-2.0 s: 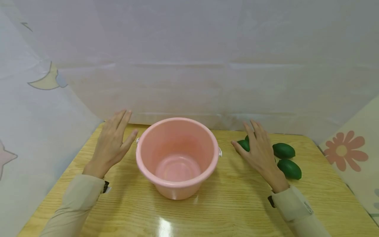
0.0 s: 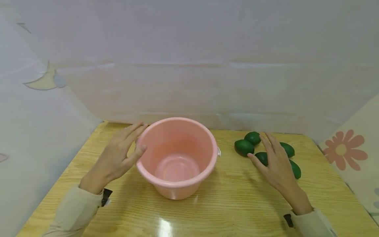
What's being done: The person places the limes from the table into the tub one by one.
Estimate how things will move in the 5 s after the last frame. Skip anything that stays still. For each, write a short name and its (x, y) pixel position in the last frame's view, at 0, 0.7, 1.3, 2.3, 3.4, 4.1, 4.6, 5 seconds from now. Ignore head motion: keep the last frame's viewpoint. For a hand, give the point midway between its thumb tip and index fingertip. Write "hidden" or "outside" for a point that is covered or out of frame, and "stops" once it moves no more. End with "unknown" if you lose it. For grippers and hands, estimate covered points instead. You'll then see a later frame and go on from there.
left hand: (149, 136) (154, 144) stops
right hand: (260, 145) (265, 148) (270, 150) (273, 152) (268, 156) (266, 159) (264, 161) (266, 162)

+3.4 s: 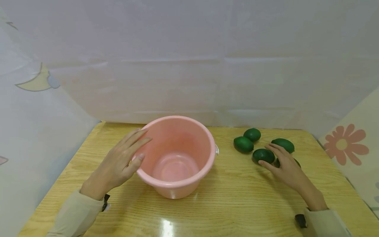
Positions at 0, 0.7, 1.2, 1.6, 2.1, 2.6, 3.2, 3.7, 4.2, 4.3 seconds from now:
dark green lime: (264, 157) (264, 157) (263, 157) (263, 159) (262, 160) (260, 160) (254, 159) (250, 156) (247, 155) (246, 155)
right hand: (268, 153) (266, 156) (264, 158) (265, 159) (264, 161) (262, 161) (257, 161) (255, 158) (252, 157) (251, 157)

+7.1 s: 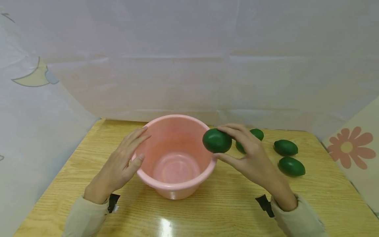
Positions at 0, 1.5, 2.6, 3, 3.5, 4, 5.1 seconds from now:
dark green lime: (217, 141) (199, 142) (195, 148) (195, 148) (194, 149) (190, 159) (190, 159)
right hand: (221, 145) (201, 146) (195, 150) (195, 150) (194, 151) (194, 149) (194, 145)

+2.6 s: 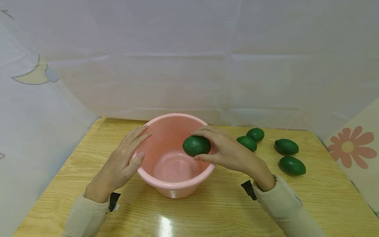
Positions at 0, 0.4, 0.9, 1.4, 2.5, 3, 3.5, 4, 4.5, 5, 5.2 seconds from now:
dark green lime: (197, 146) (196, 146) (195, 147) (192, 157) stops
right hand: (196, 148) (196, 149) (195, 149) (195, 147) (194, 144) (200, 144) (209, 141) (220, 139) (226, 138) (230, 137) (231, 137)

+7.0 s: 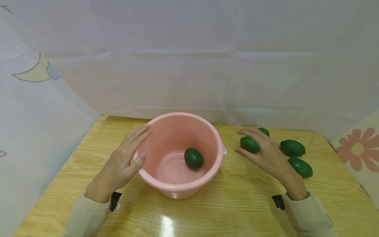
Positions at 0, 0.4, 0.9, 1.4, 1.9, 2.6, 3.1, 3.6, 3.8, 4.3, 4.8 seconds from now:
right hand: (242, 143) (244, 144) (246, 144) (248, 142) (250, 142) (251, 142) (251, 144) (250, 146) stops

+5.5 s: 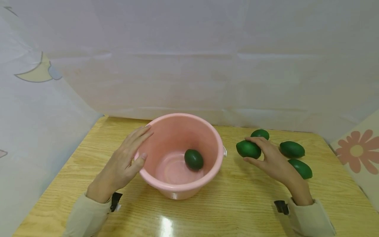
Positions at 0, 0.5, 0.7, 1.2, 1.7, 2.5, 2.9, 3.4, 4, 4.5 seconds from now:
green lime: (249, 149) (246, 150) (246, 150) (245, 148) (242, 143) (236, 137) (230, 137) (220, 137) (205, 141) (200, 144)
right hand: (249, 149) (246, 149) (246, 149) (246, 148) (244, 144) (237, 140) (230, 140) (221, 139) (206, 144) (199, 149)

